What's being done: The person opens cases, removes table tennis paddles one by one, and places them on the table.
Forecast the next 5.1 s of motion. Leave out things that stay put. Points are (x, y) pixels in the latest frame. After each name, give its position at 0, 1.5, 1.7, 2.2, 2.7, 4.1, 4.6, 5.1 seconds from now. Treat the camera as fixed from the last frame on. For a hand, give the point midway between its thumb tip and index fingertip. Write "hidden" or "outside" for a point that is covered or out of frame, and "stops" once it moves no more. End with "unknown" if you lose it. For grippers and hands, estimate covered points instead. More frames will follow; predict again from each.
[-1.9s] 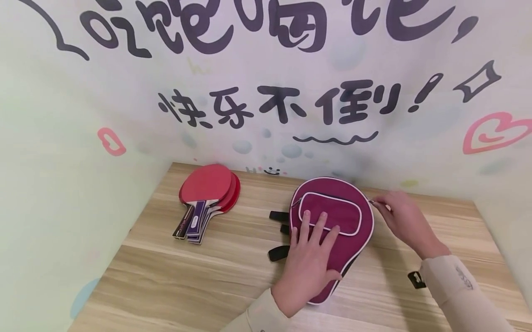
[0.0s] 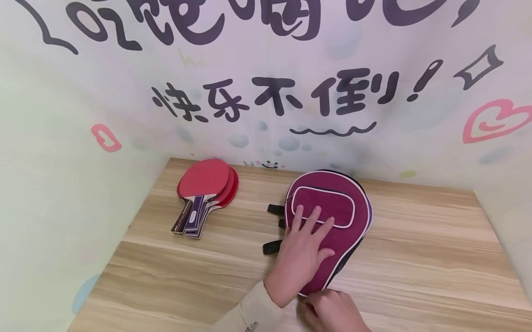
maroon paddle case with black lining: (326, 228) (325, 228) (324, 228) (327, 230) (300, 228) stops
left hand: (333, 235) (337, 241) (333, 237) (294, 224) (256, 237) (329, 258) (324, 260) (309, 246)
right hand: (305, 309) (363, 218) (364, 217) (374, 217) stops

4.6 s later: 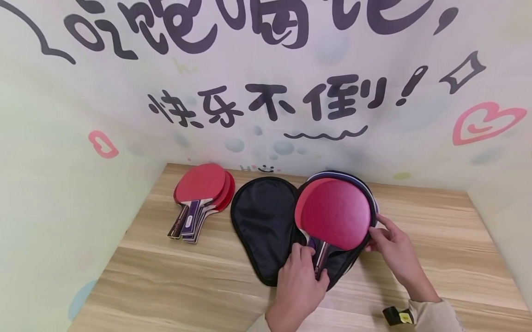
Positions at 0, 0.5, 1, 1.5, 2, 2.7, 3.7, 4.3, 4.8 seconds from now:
dark red paddle with dark handle: (334, 219) (327, 217) (297, 198) (226, 178) (202, 182) (201, 183) stops
bright red paddle with purple handle: (300, 217) (300, 217) (300, 217) (300, 217) (300, 217) (300, 217) (300, 217) (324, 220) (318, 215)
left hand: (318, 262) (303, 248) (275, 226) (209, 205) (187, 204) (186, 207) (304, 245) (307, 260) (290, 242)

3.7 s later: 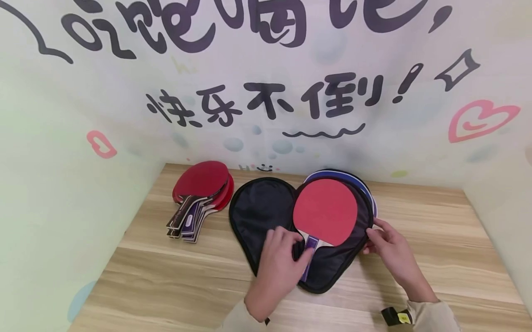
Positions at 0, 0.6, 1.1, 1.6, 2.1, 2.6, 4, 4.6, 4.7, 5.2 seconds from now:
bright red paddle with purple handle: (323, 218) (323, 218) (317, 213) (315, 209) (277, 177) (203, 167) (198, 184) stops
left hand: (303, 243) (307, 258) (289, 240) (289, 230) (252, 202) (187, 193) (184, 208) (234, 217) (235, 223) (236, 225)

